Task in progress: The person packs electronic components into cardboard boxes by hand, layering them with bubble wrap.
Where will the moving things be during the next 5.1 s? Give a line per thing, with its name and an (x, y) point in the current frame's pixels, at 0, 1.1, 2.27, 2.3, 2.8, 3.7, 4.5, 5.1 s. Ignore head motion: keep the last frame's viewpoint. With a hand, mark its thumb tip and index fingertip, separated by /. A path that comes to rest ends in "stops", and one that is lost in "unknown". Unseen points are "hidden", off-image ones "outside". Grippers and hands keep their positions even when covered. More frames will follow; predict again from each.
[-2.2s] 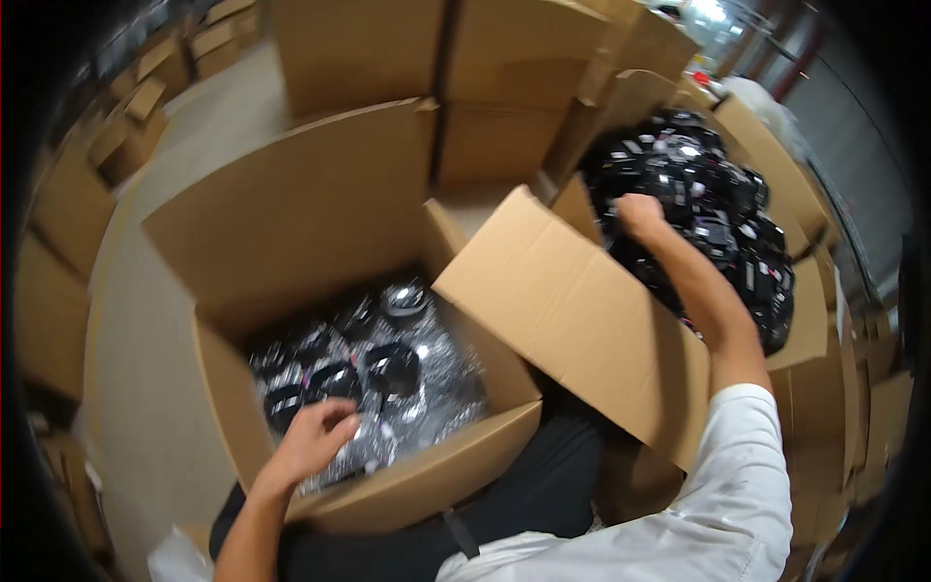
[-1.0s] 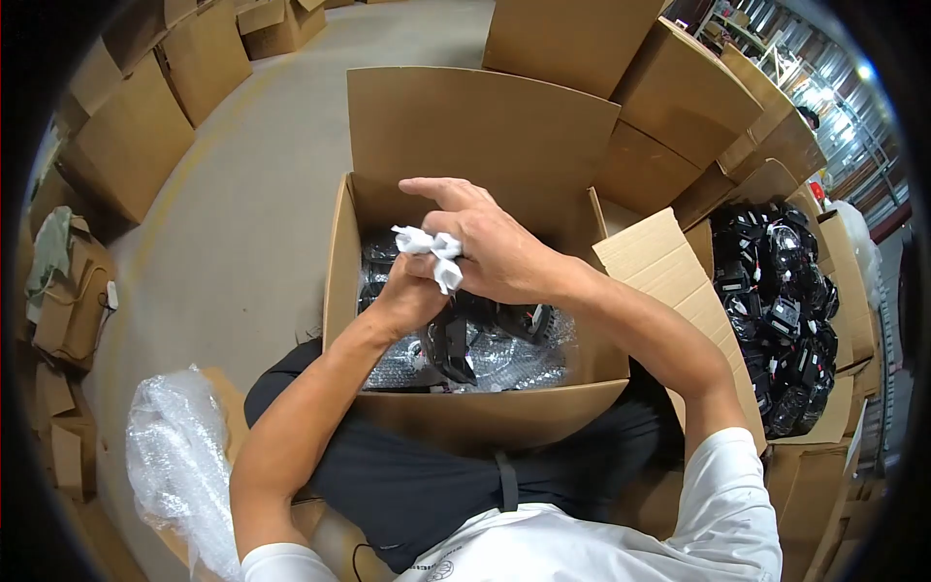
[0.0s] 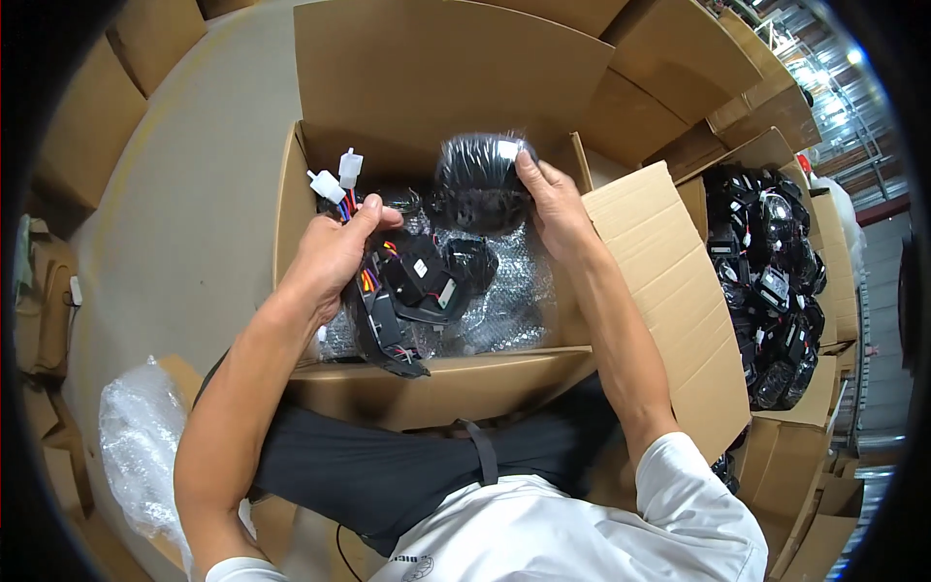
black wired electronic module: (483, 182) hidden (519, 252) stops
black wired electronic module: (432, 276) (407, 246) (344, 335) stops
black wired electronic module: (387, 329) (346, 314) (272, 273) (275, 270) (310, 210) (417, 327) stops
black wired electronic module: hidden hidden hidden hidden hidden hidden (764, 200) (732, 185)
left hand: (380, 194)/(399, 221) (318, 179)/(362, 200) (186, 185)/(248, 205) (186, 187)/(249, 206) (233, 172)/(287, 183) (302, 175)/(318, 201) (348, 171)/(359, 189) (361, 184)/(367, 203)
right hand: (519, 159)/(499, 168) (450, 264)/(426, 200) (366, 337)/(378, 336) (359, 333)/(370, 329) (318, 265)/(341, 189) (420, 315)/(427, 319) (696, 192)/(706, 180) (728, 177)/(723, 191)

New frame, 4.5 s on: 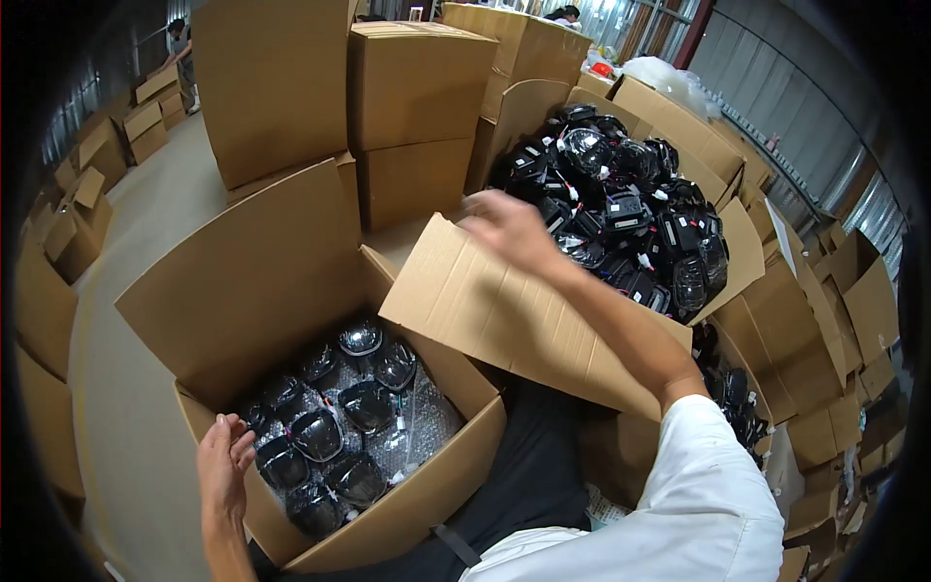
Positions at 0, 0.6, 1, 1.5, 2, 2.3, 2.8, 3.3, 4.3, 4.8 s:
black wired electronic module: hidden hidden hidden (535, 159) (292, 423) (276, 423) (333, 382) (394, 452) stops
black wired electronic module: (531, 167) (524, 162) (526, 152) (552, 144) (270, 407) (239, 436) (223, 421) (218, 430) (270, 425) (440, 412)
left hand: (217, 416)/(236, 418) (235, 413)/(251, 420) (246, 407)/(261, 415) (267, 410)/(283, 417) (245, 390)/(277, 377) (249, 406)/(265, 400) (237, 398)/(236, 396) (238, 406)/(236, 404) (325, 427)/(292, 398) (341, 444)/(322, 419)
right hand: (463, 225)/(469, 202) (520, 157)/(528, 170) (514, 149)/(517, 160) (568, 151)/(552, 148) (312, 376)/(312, 371) (294, 429)/(287, 360) (363, 371)/(366, 345) (399, 429)/(409, 430) (287, 394)/(294, 396) (427, 385)/(433, 377)

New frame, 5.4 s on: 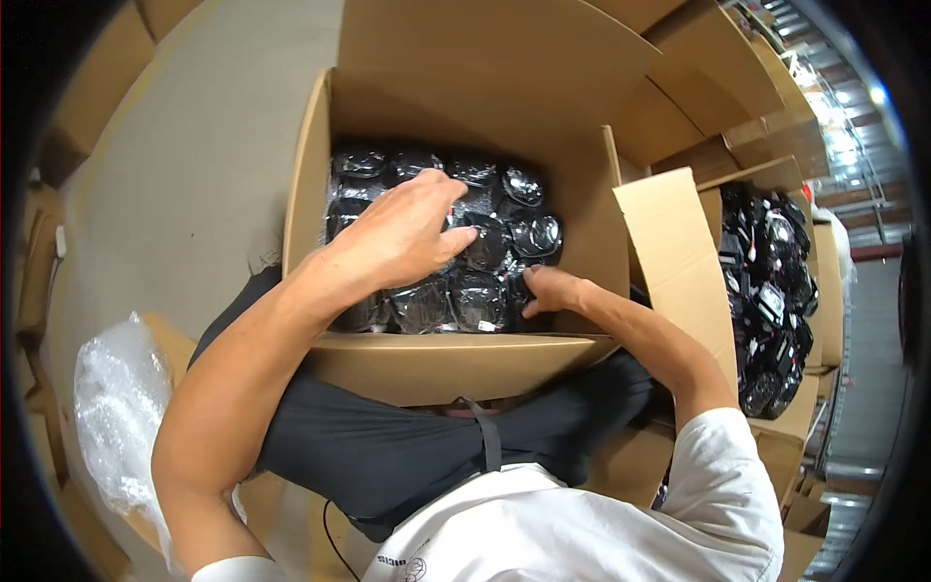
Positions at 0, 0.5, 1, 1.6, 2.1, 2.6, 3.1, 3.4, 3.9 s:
clear bubble wrap sheet: (121, 415) (121, 415) (121, 415) (145, 456) (106, 477) (171, 539) (423, 256) (440, 215) (453, 231)
left hand: (466, 232)/(453, 194) (448, 214)/(437, 172) (473, 223)/(459, 188) (131, 437)/(137, 448) unknown
right hand: (530, 315)/(530, 274) (522, 253)/(541, 224) (499, 263)/(504, 221) (535, 292)/(542, 275) (530, 301)/(532, 283) (507, 384)/(384, 354) (530, 180)/(525, 188) (552, 184)/(551, 189) (524, 192)/(536, 169)

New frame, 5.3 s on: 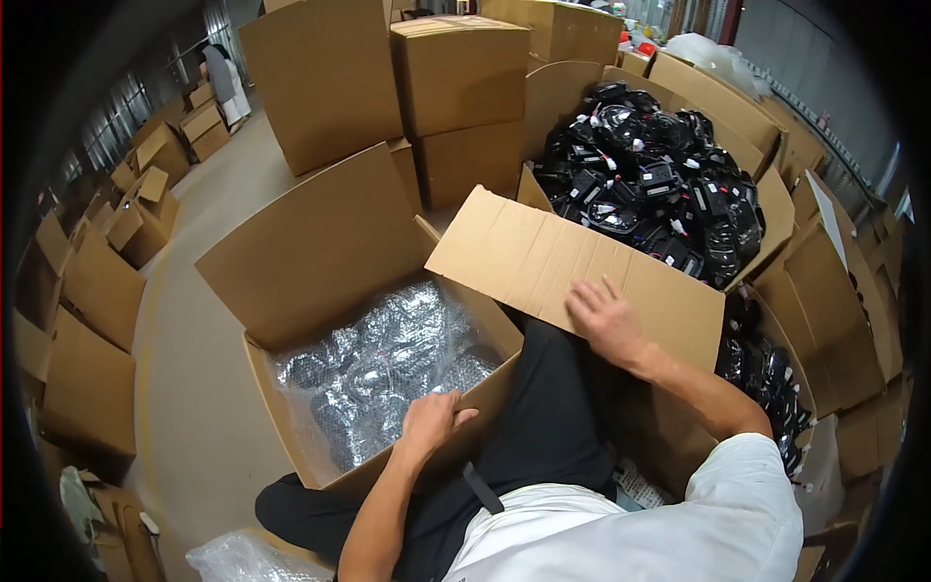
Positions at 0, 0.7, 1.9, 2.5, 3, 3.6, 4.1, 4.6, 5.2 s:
large creased cardboard box flap: (579, 274) (577, 266) (566, 279) (607, 291) (592, 285) stops
black wired electronic module: hidden hidden hidden hidden hidden (674, 130) (678, 125) (529, 114) (427, 418)
black wired electronic module: hidden hidden hidden hidden hidden hidden (694, 125) (559, 120) (426, 391)
left hand: (476, 411)/(451, 408) (474, 413)/(450, 411) (473, 420)/(453, 420) (480, 420)/(464, 414) (466, 422)/(450, 415) (468, 424)/(456, 414) (478, 417)/(466, 405) (443, 323)/(444, 320) (398, 401)/(404, 387)
right hand: (576, 318)/(578, 287) (576, 320)/(550, 274) (505, 296)/(485, 272) (481, 273)/(480, 270) (572, 187)/(577, 166) (683, 143)/(696, 120) (704, 134)/(705, 116) (568, 139)/(558, 120) (421, 378)/(400, 352)

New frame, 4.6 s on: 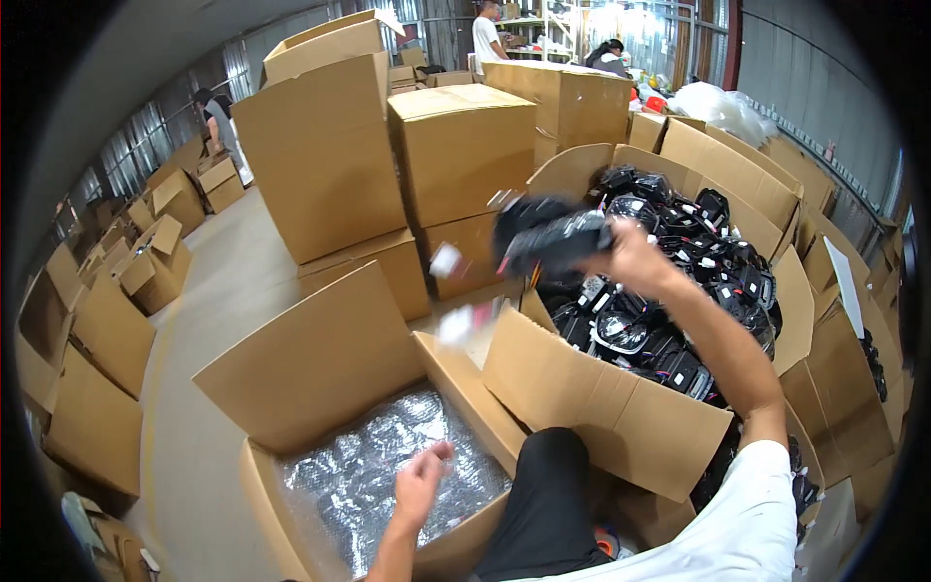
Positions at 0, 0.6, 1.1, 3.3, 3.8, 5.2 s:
black wired electronic module: (538, 230) (421, 536) (280, 458) (296, 463) stops
black wired electronic module: (570, 243) (426, 514) (329, 429) (345, 446) hidden (340, 444)
black wired electronic module: hidden hidden hidden hidden (683, 286) (686, 262)
left hand: (443, 454)/(445, 444) (397, 519)/(404, 504) (271, 456)/(242, 438) (280, 462)/(285, 457) (613, 345)/(610, 309) (632, 271)/(652, 262)
right hand: (580, 268)/(569, 243) (418, 509)/(399, 480) (323, 424)/(323, 402) (358, 470)/(369, 455) (395, 519)/(396, 508) (419, 536)/(413, 532)

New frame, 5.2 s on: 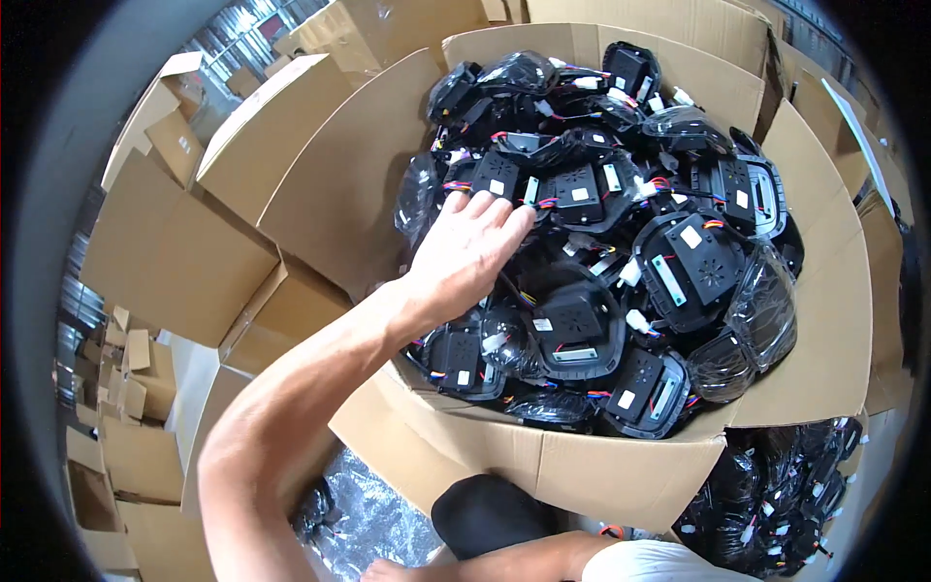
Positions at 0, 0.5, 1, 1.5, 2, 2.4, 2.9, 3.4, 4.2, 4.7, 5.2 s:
black wired electronic module: (560, 317) (389, 411) outside outside outside (276, 511) (325, 481) (369, 433) (307, 508) stops
black wired electronic module: (585, 196) (374, 279) (242, 543) (308, 555) (335, 560) (353, 570) (350, 573) (330, 563) (319, 530) (336, 540) (334, 523)
black wired electronic module: (495, 182) (251, 264) (228, 551) (318, 567) (346, 578) outside outside outside outside outside (367, 571)
left hand: (494, 246)/(523, 217) (288, 363)/(297, 318) (262, 573)/(239, 556) (324, 576)/(305, 559) (348, 579)/(329, 561) outside/(342, 562) outside/(346, 573) outside/(332, 566) (319, 573)/(313, 558) (352, 580)/(350, 563) (350, 571)/(341, 549)
right hand: outside (380, 578)/(367, 559) (346, 574)/(334, 536) outside outside (282, 536)/(276, 501) (320, 479)/(324, 477) (368, 433)/(384, 429) (331, 524)/(341, 524) (334, 518)/(335, 520) (335, 501)/(334, 502)

